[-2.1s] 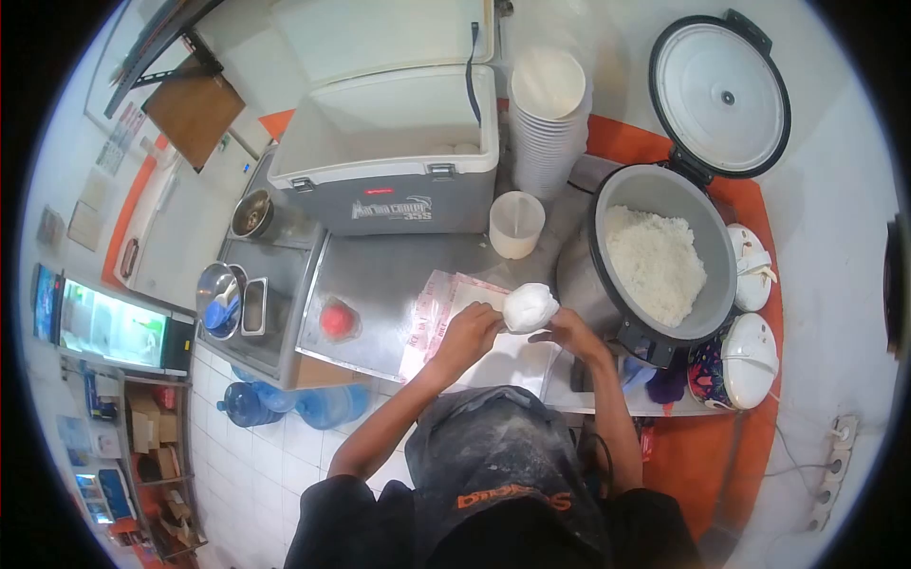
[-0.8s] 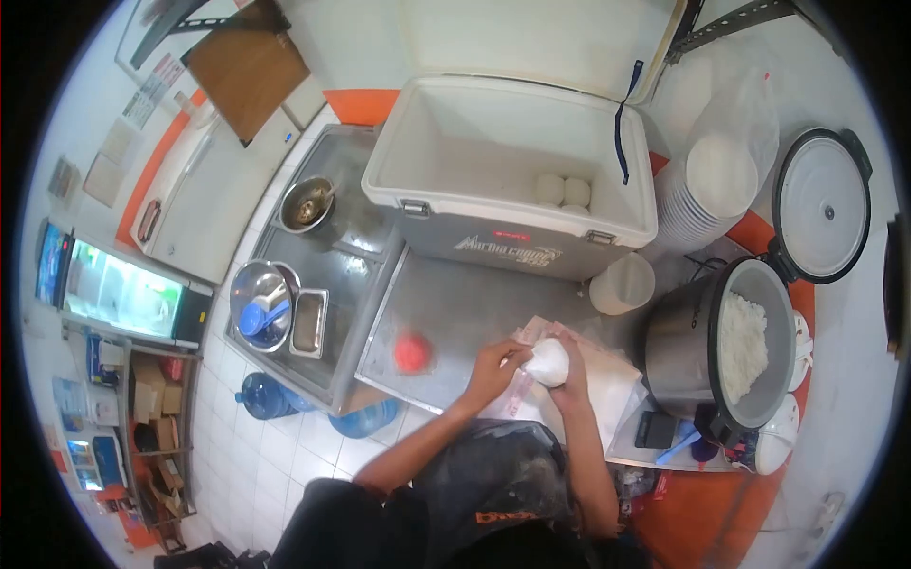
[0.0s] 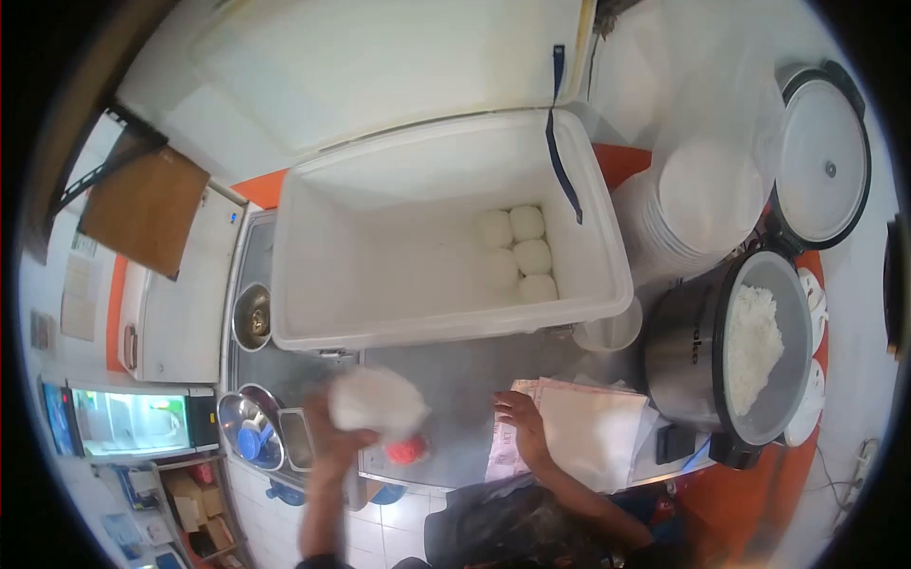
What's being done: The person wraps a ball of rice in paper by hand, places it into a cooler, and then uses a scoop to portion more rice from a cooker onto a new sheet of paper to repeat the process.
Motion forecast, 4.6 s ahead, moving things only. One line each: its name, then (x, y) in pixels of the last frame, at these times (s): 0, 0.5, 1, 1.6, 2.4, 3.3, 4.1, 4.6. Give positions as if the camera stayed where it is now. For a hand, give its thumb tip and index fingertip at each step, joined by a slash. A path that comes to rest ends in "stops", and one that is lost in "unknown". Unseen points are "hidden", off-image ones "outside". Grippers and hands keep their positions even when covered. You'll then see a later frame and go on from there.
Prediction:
paper-wrapped rice ball: (376, 403) (481, 299) (489, 300) (510, 298) hidden hidden hidden hidden
blue plastic rice scoop: (697, 452) (697, 452) (697, 452) (718, 450) (741, 447) (734, 344) (767, 412) (760, 444)
left hand: (381, 428)/(354, 371) (495, 292)/(480, 286) (492, 280)/(483, 290) (499, 279)/(492, 292) (550, 463)/(560, 455) (737, 460)/(704, 409) (735, 458)/(705, 410) (548, 468)/(556, 445)
right hand: (515, 403)/(505, 391) (544, 416)/(542, 409) (546, 417)/(543, 412) (599, 429)/(591, 426) (723, 453)/(740, 451) (746, 343)/(746, 322) (781, 397)/(764, 398) (758, 450)/(754, 470)

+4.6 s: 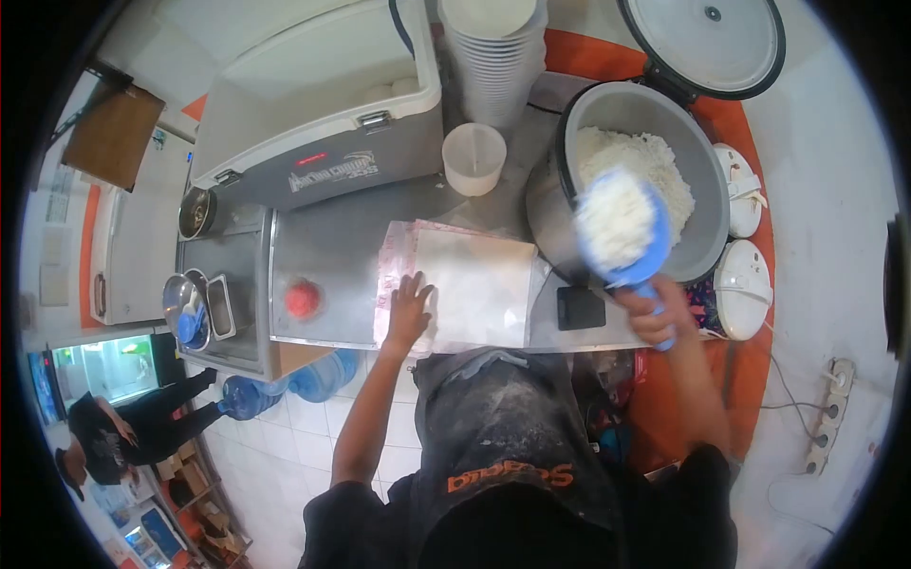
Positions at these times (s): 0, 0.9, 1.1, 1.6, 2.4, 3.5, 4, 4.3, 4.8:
blue plastic rice scoop: (628, 239) (457, 300) (458, 294) (457, 294) (622, 313) stops
scooped mound of rice: (616, 219) hidden hidden hidden (468, 298) stops
left hand: (426, 312)/(430, 283) (424, 325)/(429, 283) (423, 330)/(428, 287) (423, 329)/(430, 287) (434, 333)/(432, 326) (444, 338)/(440, 329) (438, 327)/(434, 326) (438, 334)/(436, 332) (434, 341)/(432, 339)
right hand: (638, 261)/(635, 283) (470, 317)/(480, 291) (466, 317)/(473, 289) (455, 315)/(470, 289) (625, 312)/(646, 306) (497, 327)/(496, 321) (500, 338)/(496, 333) (495, 337)/(493, 333) (508, 342)/(510, 342)

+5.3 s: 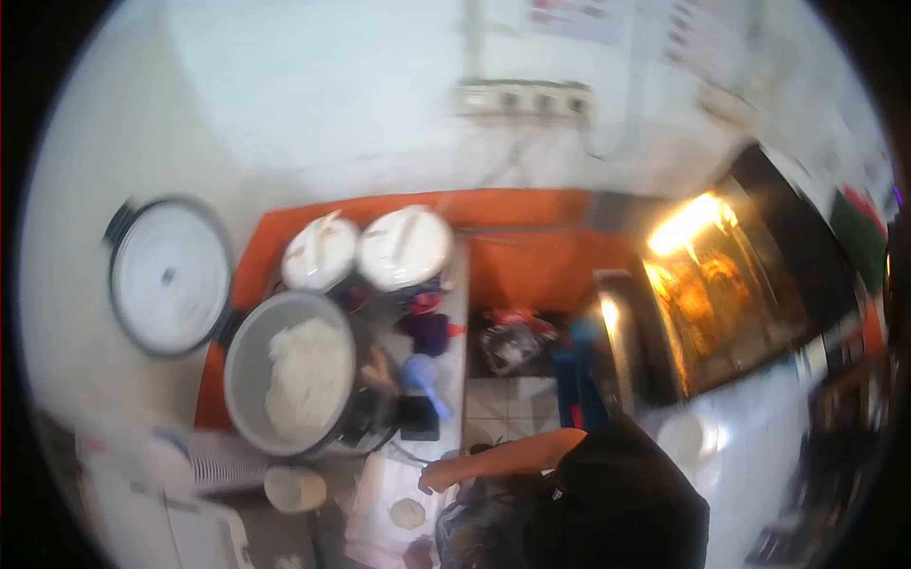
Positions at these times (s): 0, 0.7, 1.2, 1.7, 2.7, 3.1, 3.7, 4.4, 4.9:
left hand: (427, 543)/(431, 538) (433, 542)/(437, 542) (432, 539)/(431, 537) (430, 542)/(430, 541) (430, 544)/(431, 542) (432, 543)/(432, 541) (389, 546)/(394, 546) (436, 525)/(403, 522) unknown
right hand: (434, 485)/(428, 487) (451, 489)/(436, 487) (448, 488)/(436, 486) (445, 505)/(440, 501) (441, 501)/(435, 497) (435, 503)/(429, 500) (402, 489)/(404, 483) (420, 479)/(422, 468) (411, 487)/(402, 479)

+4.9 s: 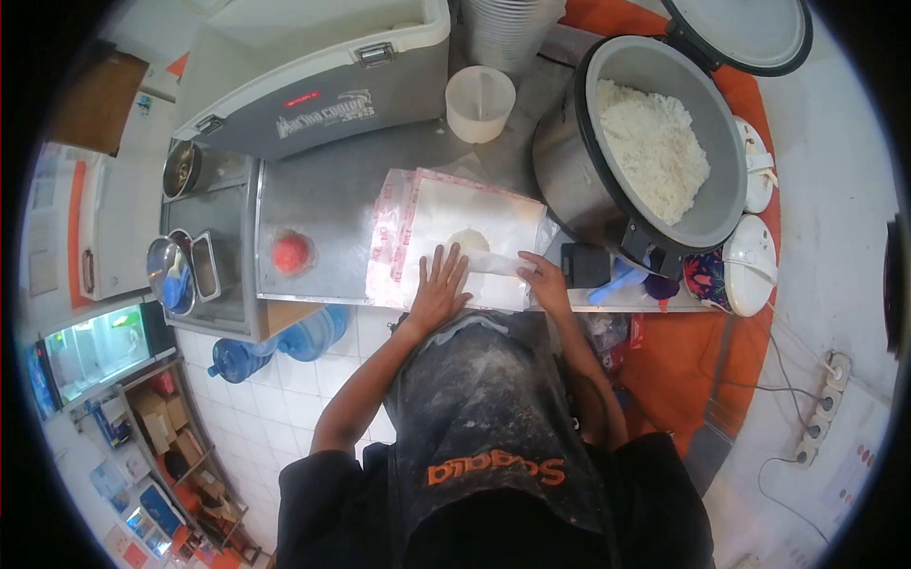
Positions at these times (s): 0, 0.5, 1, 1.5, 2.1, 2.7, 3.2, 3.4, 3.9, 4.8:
right hand: (516, 269)/(522, 255) (517, 269)/(523, 263) (527, 265)/(530, 255) (519, 275)/(524, 267) (525, 291)/(526, 283) (457, 271)/(453, 263) (455, 277)/(458, 266) (456, 275)/(462, 264) (446, 283)/(448, 274) (450, 276)/(449, 267)

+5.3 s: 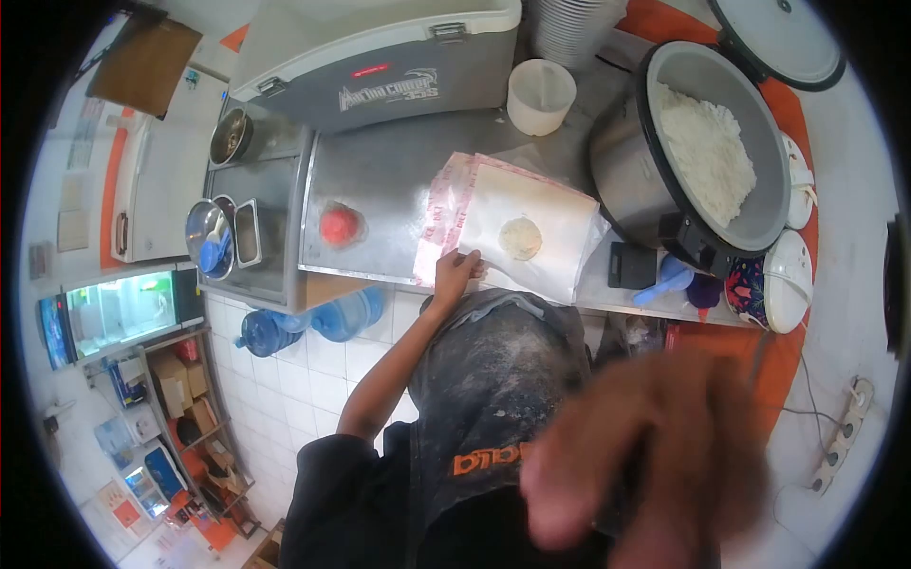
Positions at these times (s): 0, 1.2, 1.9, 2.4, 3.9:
left hand: (476, 247)/(476, 256) (469, 244)/(475, 254) (466, 244)/(471, 254) (462, 237)/(470, 249) (455, 241)/(460, 246)
right hand: (714, 537)/(608, 547) outside (486, 255)/(477, 232) (490, 247)/(484, 226) (479, 256)/(484, 242)

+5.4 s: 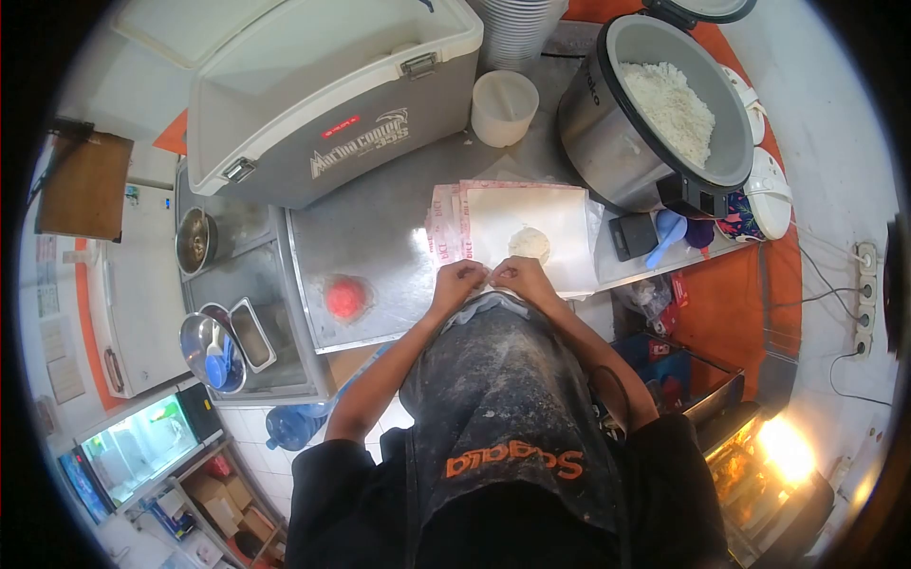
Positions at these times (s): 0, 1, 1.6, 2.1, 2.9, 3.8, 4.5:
left hand: (482, 269)/(484, 268) (486, 269)/(485, 257) (485, 270)/(483, 270) (482, 271)/(480, 271) (482, 271)/(479, 269) (490, 277)/(489, 274) (556, 310)/(551, 309)
right hand: (493, 281)/(497, 272) (496, 266)/(498, 263) (594, 260)/(598, 251) (597, 253)/(595, 244) (600, 262)/(599, 245) (588, 270)/(587, 261) (585, 272)/(583, 260)

